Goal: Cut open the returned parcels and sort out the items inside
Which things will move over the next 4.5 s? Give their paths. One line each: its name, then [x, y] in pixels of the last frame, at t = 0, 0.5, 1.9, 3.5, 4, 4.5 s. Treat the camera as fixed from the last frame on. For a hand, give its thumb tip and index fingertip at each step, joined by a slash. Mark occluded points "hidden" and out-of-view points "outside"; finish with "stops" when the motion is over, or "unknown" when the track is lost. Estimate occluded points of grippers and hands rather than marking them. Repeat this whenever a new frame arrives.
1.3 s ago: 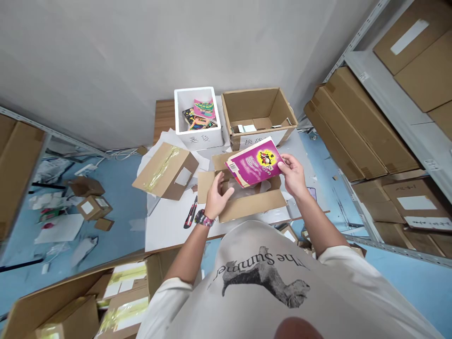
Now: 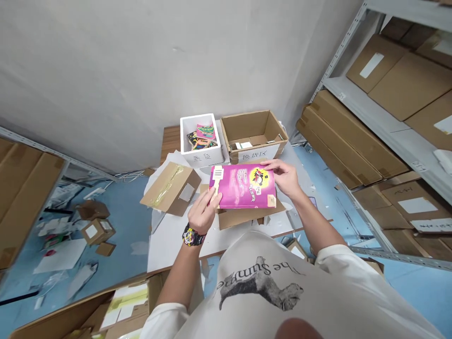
purple book: [243, 186] [231, 181] [233, 197] [202, 138] stops
open cardboard box with white packing: [246, 200] [246, 200] [246, 200] [249, 199] [379, 266] outside
left hand: [218, 202]/[220, 196] [210, 194]/[213, 190] [217, 202]/[217, 205] [221, 209]/[221, 202] [300, 225]/[298, 213] [433, 309]/[416, 296]
right hand: [264, 172]/[268, 169] [243, 159]/[246, 162] [236, 188]/[240, 181] [286, 208]/[295, 194] unknown

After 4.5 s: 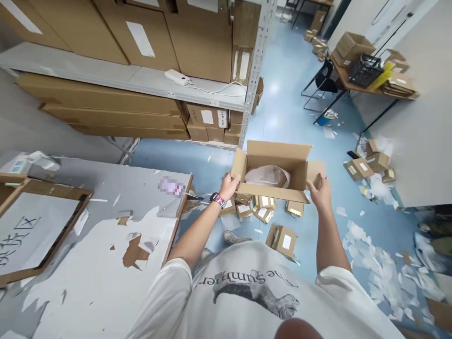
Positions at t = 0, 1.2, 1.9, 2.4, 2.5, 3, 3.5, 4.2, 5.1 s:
cardboard parcel with yellow tape: outside outside outside outside outside [90, 298] [92, 289] [58, 320] outside
left hand: [240, 176]/[239, 175] outside outside outside outside [78, 333]/[69, 338] outside outside outside

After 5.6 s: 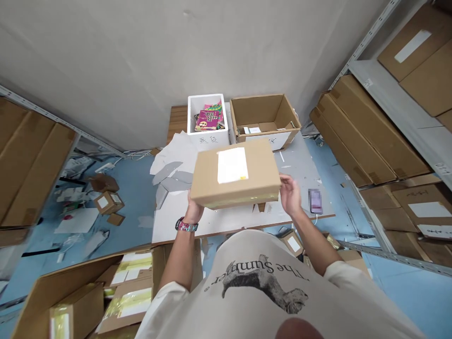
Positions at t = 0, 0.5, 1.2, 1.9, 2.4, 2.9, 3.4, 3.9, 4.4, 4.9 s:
cardboard parcel with yellow tape: [236, 175] [240, 192] [237, 197] stops
red and black utility knife: [179, 223] [179, 223] [188, 199] [227, 198] [223, 197] [220, 196] [226, 196] [266, 194] [272, 195] [275, 193]
left hand: [190, 188]/[206, 184] [215, 195]/[218, 189] [193, 199]/[196, 203] [220, 206]/[206, 192] [222, 205]/[217, 187] [222, 206]/[217, 188] [222, 206]/[216, 189] stops
right hand: [292, 179]/[274, 172] [267, 192]/[262, 192] [264, 189]/[264, 186] [233, 198]/[229, 193] [231, 196]/[229, 195] [228, 196]/[225, 195] [237, 196]/[234, 195] [276, 195]/[271, 194] [286, 197]/[274, 194] [279, 197]/[272, 194]

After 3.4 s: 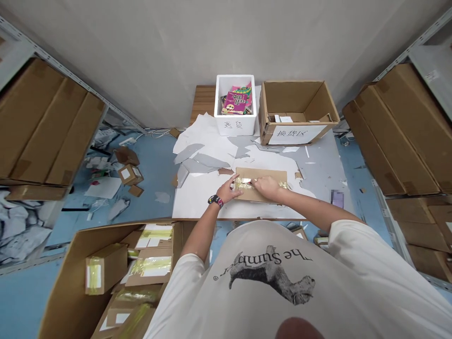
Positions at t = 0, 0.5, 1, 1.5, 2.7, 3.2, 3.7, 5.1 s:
red and black utility knife: [253, 184] [298, 187] [306, 189] [323, 185] [308, 180] [308, 196] [314, 198] [237, 192]
left hand: [243, 193]/[238, 175] [242, 192]/[237, 176] [241, 192]/[236, 175] [240, 192]/[235, 175] [272, 185]/[275, 176] [278, 204]/[275, 189] [278, 206]/[280, 191] [236, 190]/[238, 185]
right hand: [260, 186]/[256, 185] [302, 191]/[295, 189] [311, 194]/[297, 189] [305, 193]/[296, 189] [304, 187]/[295, 178] [304, 193]/[299, 196] [296, 193]/[302, 195] [259, 199]/[255, 186]

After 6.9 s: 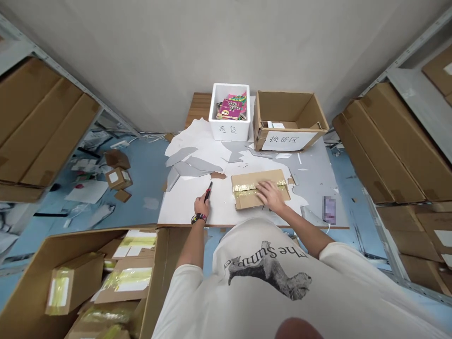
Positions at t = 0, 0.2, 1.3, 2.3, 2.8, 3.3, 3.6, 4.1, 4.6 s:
cardboard parcel with yellow tape: [260, 189] [258, 189] [253, 182] [253, 182] [254, 183] [257, 184] [258, 182] [259, 182] [262, 181]
red and black utility knife: [208, 193] [208, 198] [204, 194] [250, 179] [281, 177] [295, 185] [294, 184] [298, 185] [301, 181]
left hand: [207, 199]/[205, 192] [229, 191]/[229, 189] [211, 198]/[207, 199] [236, 191]/[225, 174] [234, 189]/[226, 173] [234, 187]/[230, 173] [260, 185]/[262, 167] [267, 177]/[268, 171] [268, 175]/[270, 170]
right hand: [259, 193]/[256, 186] [278, 182]/[280, 181] [280, 183]/[282, 179] [251, 182]/[246, 178] [282, 179]/[278, 180] [300, 188]/[293, 186] [299, 188]/[293, 186] [299, 189]/[300, 183] [303, 186]/[301, 178]

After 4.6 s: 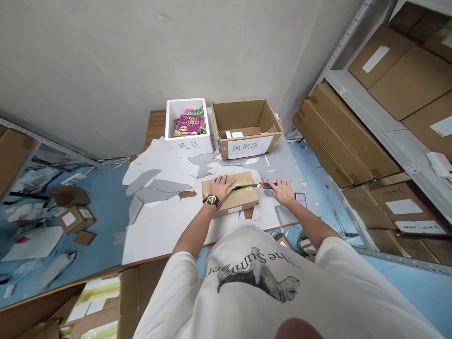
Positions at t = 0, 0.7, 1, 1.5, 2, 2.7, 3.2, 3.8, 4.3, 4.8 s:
red and black utility knife: [266, 186] [269, 182] [275, 181] [270, 190] [275, 185] [194, 207] [196, 208] [193, 222] [188, 227] [195, 222]
left hand: [234, 186]/[236, 180] [233, 185]/[235, 180] [238, 192]/[240, 187] [246, 210]/[244, 193] [250, 199]/[245, 185] [194, 209]/[195, 203] [196, 209]/[201, 205] [194, 218]/[200, 218] [186, 225]/[193, 222] [196, 228]/[202, 217]
right hand: [270, 190]/[268, 181] [273, 187]/[273, 178] [278, 183]/[274, 179] [269, 188]/[272, 193] [272, 181]/[270, 187] [224, 212]/[221, 201] [224, 208]/[222, 205] [223, 210]/[224, 207] [222, 198]/[220, 199] [220, 198]/[213, 187]

